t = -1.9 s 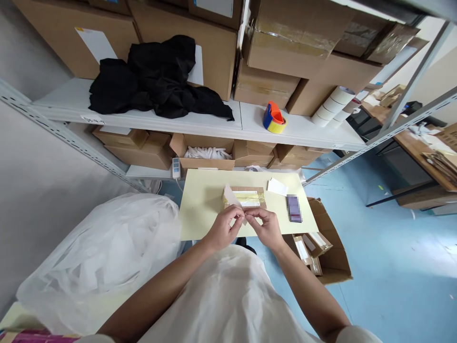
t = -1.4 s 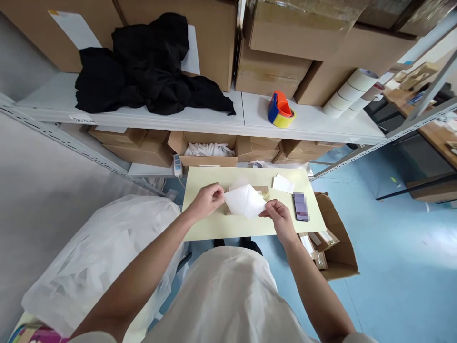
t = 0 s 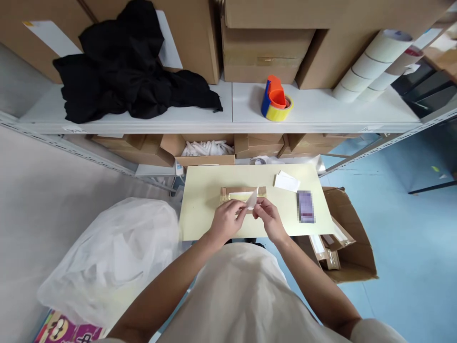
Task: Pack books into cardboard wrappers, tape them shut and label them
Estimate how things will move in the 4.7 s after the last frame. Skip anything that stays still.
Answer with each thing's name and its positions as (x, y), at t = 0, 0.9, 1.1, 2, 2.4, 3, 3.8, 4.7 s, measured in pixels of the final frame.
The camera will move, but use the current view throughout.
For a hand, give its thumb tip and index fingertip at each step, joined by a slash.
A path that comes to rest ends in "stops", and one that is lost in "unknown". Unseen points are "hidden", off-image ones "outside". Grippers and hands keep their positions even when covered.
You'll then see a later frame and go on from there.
white shipping label: (252, 200) (246, 207) (245, 201) (244, 201) (244, 201) (243, 201) (260, 221) (419, 276)
taped cardboard parcel: (243, 196) (243, 196) (243, 196) (243, 196) (243, 196) (243, 200) (259, 221) (411, 273)
left hand: (246, 208)/(247, 210) (232, 208)/(232, 211) (232, 201)/(232, 203) (229, 200)/(218, 191) (240, 212)/(240, 195) (232, 213)/(230, 198) (245, 214)/(236, 206) (397, 260)/(385, 241)
right hand: (256, 206)/(252, 205) (262, 205)/(262, 210) (259, 198)/(259, 203) (263, 199)/(265, 193) (249, 208)/(253, 193) (258, 219)/(258, 204) (287, 225)/(286, 225) unknown

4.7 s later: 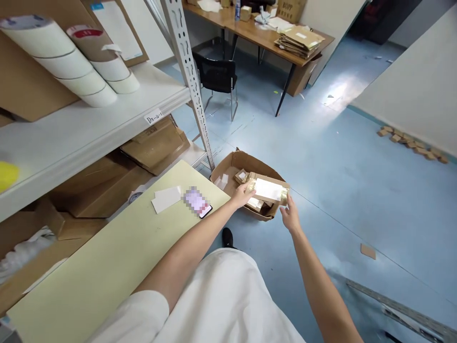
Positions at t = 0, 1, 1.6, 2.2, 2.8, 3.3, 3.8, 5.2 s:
left hand: (254, 192)/(248, 181) outside outside unknown

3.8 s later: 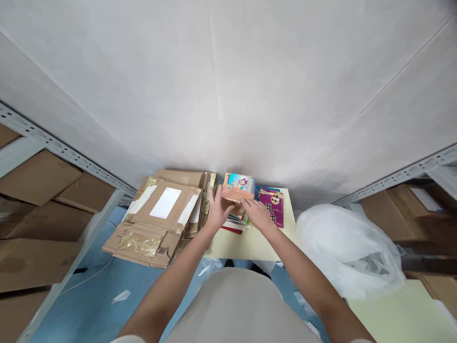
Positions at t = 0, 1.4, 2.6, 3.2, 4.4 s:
small pink book: (237, 195) outside outside outside outside
right hand: (247, 208)/(241, 203) outside outside outside outside

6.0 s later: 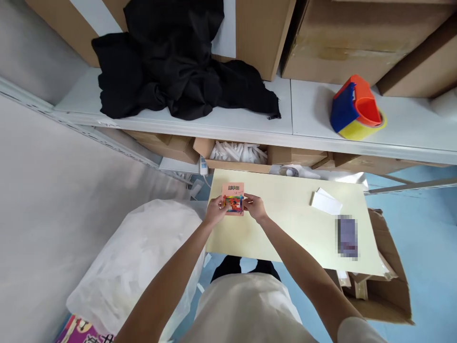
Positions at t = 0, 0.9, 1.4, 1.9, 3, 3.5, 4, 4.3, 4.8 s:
small pink book: (233, 198) (223, 183) stops
orange and blue tape dispenser: (356, 111) (356, 111) (356, 111) (362, 112) (318, 225) stops
left hand: (229, 205)/(227, 203) (224, 189)/(226, 183) (346, 139)/(331, 125) (360, 125)/(346, 113) (323, 243)/(311, 227) (327, 249)/(313, 229) (326, 253)/(313, 235) (303, 253)/(292, 240) (185, 289)/(180, 278)
right hand: (241, 201)/(240, 195) (241, 193)/(242, 183) (392, 128)/(394, 118) (383, 122)/(383, 113) (323, 239)/(326, 227) (325, 240)/(326, 229) (329, 240)/(331, 231) (339, 241)/(340, 229) (219, 270)/(210, 269)

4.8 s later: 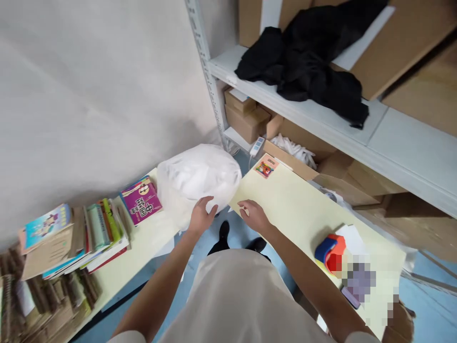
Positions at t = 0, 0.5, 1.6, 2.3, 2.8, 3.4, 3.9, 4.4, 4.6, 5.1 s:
small pink book: (266, 167) (266, 167) (266, 167) (266, 167) (266, 167) (266, 167) (266, 167) (266, 166) (265, 167) (280, 189)
white foam wrap sheet: hidden hidden (186, 194) (269, 219) (278, 220) (269, 218) stops
left hand: (215, 206)/(214, 199) (189, 186)/(190, 173) (206, 172)/(219, 149) (255, 184)/(256, 186) (261, 195)/(269, 181) unknown
right hand: (241, 211)/(235, 207) (198, 183)/(194, 177) (214, 192)/(223, 168) (325, 237)/(324, 239) (314, 249)/(323, 241) (284, 247)/(294, 234) (283, 214)/(288, 206) (264, 179)/(271, 175) (263, 175)/(266, 173) (288, 196)/(285, 196)

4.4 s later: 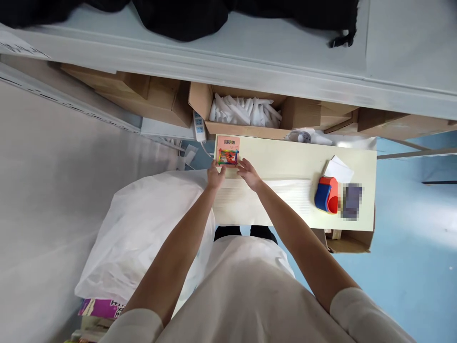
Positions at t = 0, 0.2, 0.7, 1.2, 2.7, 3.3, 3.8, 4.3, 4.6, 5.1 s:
small pink book: (228, 151) (227, 152) (262, 176) (300, 206) (295, 201) (310, 206) (297, 203) (289, 200) (287, 202) (295, 204)
white foam wrap sheet: (261, 201) (261, 201) (261, 201) (261, 201) (261, 201) (279, 201) (268, 199) (264, 198) (262, 197) (269, 198)
left hand: (224, 167)/(217, 160) (222, 167)/(217, 160) (251, 189)/(249, 183) (293, 217)/(296, 213) (284, 225)/(289, 210) (308, 224)/(311, 212) (293, 205)/(292, 209) (280, 210)/(275, 197) (280, 212)/(278, 202) (283, 211)/(281, 202)
right hand: (235, 172)/(239, 157) (233, 169)/(233, 160) (275, 183)/(269, 179) (308, 209)/(304, 209) unknown

